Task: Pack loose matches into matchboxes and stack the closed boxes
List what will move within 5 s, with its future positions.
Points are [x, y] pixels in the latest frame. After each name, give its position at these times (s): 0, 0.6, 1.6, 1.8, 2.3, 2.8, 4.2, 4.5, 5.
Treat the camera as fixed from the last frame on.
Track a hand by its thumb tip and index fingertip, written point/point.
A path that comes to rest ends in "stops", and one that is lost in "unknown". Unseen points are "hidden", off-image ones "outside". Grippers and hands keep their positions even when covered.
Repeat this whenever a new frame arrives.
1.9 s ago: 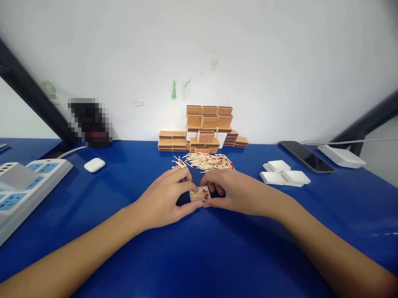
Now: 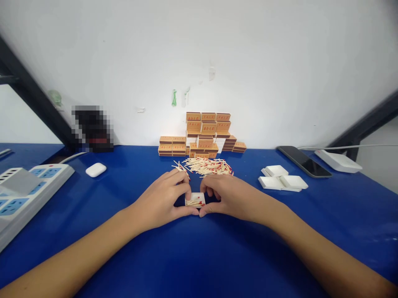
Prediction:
left hand: [199, 212]/[188, 202] [199, 212]/[193, 200] [199, 205]/[193, 205] [194, 200]/[191, 203] [197, 203]/[196, 206] [194, 201]/[198, 207] [196, 206]/[203, 208] [189, 186]/[192, 181] [191, 215]/[184, 200]
right hand: [199, 215]/[207, 199] [200, 216]/[207, 199] [200, 215]/[210, 202] [201, 216]/[210, 201] [200, 216]/[211, 201] [200, 216]/[209, 202] [200, 214]/[210, 201] [201, 213]/[211, 201] [194, 173]/[200, 176]

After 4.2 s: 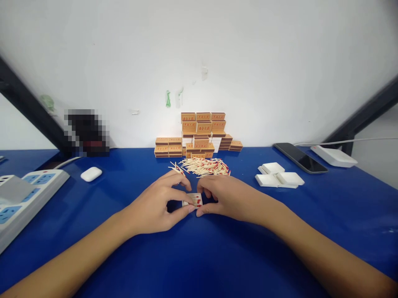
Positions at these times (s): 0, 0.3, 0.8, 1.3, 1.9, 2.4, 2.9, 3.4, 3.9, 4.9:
white matchbox tray: [193, 200] [192, 201] [193, 204] [194, 210] [197, 203] stops
red-tipped wooden match: hidden hidden [180, 176] [186, 182] [198, 195] [195, 205] stops
left hand: [192, 207]/[200, 209] [185, 187]/[188, 183] [187, 216]/[181, 202] [189, 222]/[181, 208] [192, 213]/[186, 202] [193, 213]/[187, 204] [194, 214]/[189, 202] [193, 213]/[190, 202] [193, 212]/[189, 202] [193, 212]/[182, 203]
right hand: [197, 215]/[207, 202] [198, 214]/[207, 202] [190, 175]/[196, 177] [191, 179]/[192, 182] [206, 198]/[208, 200] [200, 207]/[203, 208] [211, 202]/[208, 203] [211, 199]/[208, 198] [208, 201]/[207, 205] [198, 196]/[194, 202]

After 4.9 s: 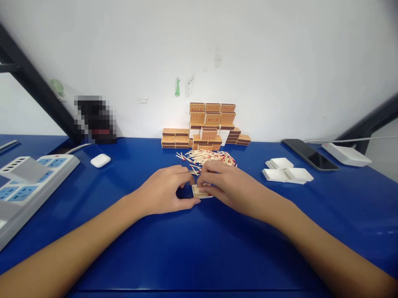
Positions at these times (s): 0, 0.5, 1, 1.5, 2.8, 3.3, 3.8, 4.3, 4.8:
white matchbox tray: [203, 191] [204, 193] [210, 207] [195, 184] [199, 189] [204, 190] [205, 191] [200, 190] [199, 186]
left hand: [199, 200]/[188, 191] [199, 202]/[195, 191] [204, 218]/[196, 206] [201, 197]/[183, 191] [204, 204]/[189, 187] [209, 209]/[193, 202] [204, 206]/[188, 201] [205, 207]/[190, 186] [199, 197]/[190, 187]
right hand: [205, 185]/[201, 191] [208, 174]/[208, 179] [197, 170]/[199, 174] [206, 176]/[211, 183] [199, 172]/[202, 175] [205, 169]/[211, 174] [208, 183]/[217, 190] [203, 177]/[216, 188] [197, 171]/[200, 175]

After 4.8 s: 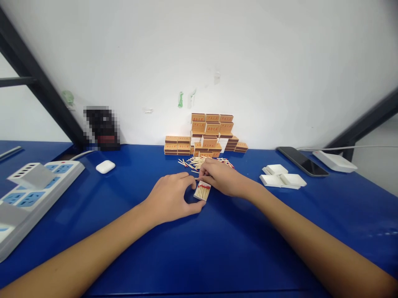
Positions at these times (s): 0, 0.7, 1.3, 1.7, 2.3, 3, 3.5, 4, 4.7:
white matchbox tray: [202, 191] [204, 190] [213, 208] [210, 202] [209, 201] [207, 196] [206, 190] stops
red-tipped wooden match: [198, 178] [203, 187] hidden hidden hidden hidden hidden hidden hidden
left hand: [202, 202]/[194, 192] [199, 197]/[194, 191] [205, 216]/[204, 204] [203, 210]/[202, 200] [203, 209]/[201, 198] [201, 206]/[199, 196] [200, 198]/[198, 190] stops
right hand: [199, 177]/[203, 181] [206, 186]/[205, 191] [203, 177]/[207, 176] [209, 180]/[212, 184] [208, 179]/[210, 181] [211, 178]/[213, 182] [213, 179]/[214, 183] [210, 188]/[208, 191] [210, 189]/[211, 192]

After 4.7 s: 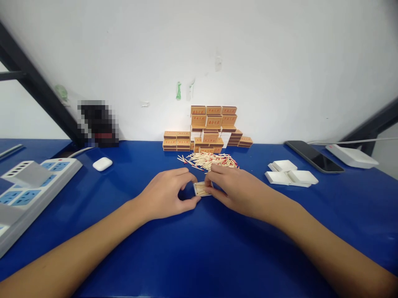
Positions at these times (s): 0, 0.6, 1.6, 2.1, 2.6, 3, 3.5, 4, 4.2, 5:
white matchbox tray: [203, 189] [204, 190] [204, 198] [217, 218] [205, 195] [204, 194] [201, 188] [205, 195] [202, 192] [203, 193]
red-tipped wooden match: [179, 173] [179, 173] [179, 173] [179, 173] [195, 174] [199, 178] [201, 181] hidden hidden hidden
left hand: [196, 197]/[195, 188] [197, 197]/[197, 187] [196, 207]/[195, 198] [206, 228]/[200, 218] [202, 207]/[194, 198] [200, 204]/[194, 195] [195, 196]/[192, 192] [198, 206]/[195, 198] [197, 201]/[193, 193] [197, 202]/[194, 194]
right hand: [209, 187]/[210, 190] [207, 186]/[214, 191] [202, 169]/[205, 172] [198, 168]/[202, 173] [199, 166]/[205, 174] [203, 173]/[204, 178] [205, 177]/[204, 179] [193, 164]/[197, 169] [200, 166]/[207, 171] [208, 179]/[209, 187]

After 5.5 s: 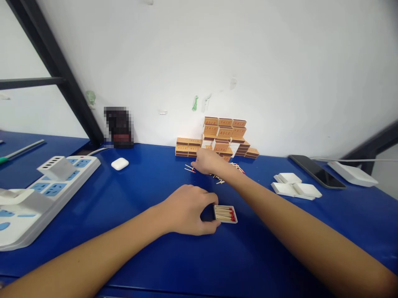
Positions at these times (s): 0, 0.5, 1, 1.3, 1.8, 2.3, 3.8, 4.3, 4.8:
white matchbox tray: [225, 214] [225, 215] [225, 214] [223, 211] [216, 196] [219, 196] [218, 195] [219, 194] hidden
small bunch of wooden matches: [190, 168] [190, 167] [190, 168] [194, 169] [215, 194] hidden hidden hidden hidden
left hand: [219, 224]/[215, 213] [219, 225]/[214, 212] [218, 224]/[213, 211] [216, 220]/[212, 208] [210, 204]/[208, 196] [214, 204]/[212, 196] [213, 202]/[211, 194] [214, 202]/[211, 192] unknown
right hand: [192, 166]/[197, 167] [190, 165]/[196, 170] [190, 172]/[193, 172] [194, 173]/[201, 175] [221, 194]/[222, 199] [238, 167]/[240, 172] [225, 192]/[225, 195] [241, 174]/[233, 173] [236, 174]/[236, 177]

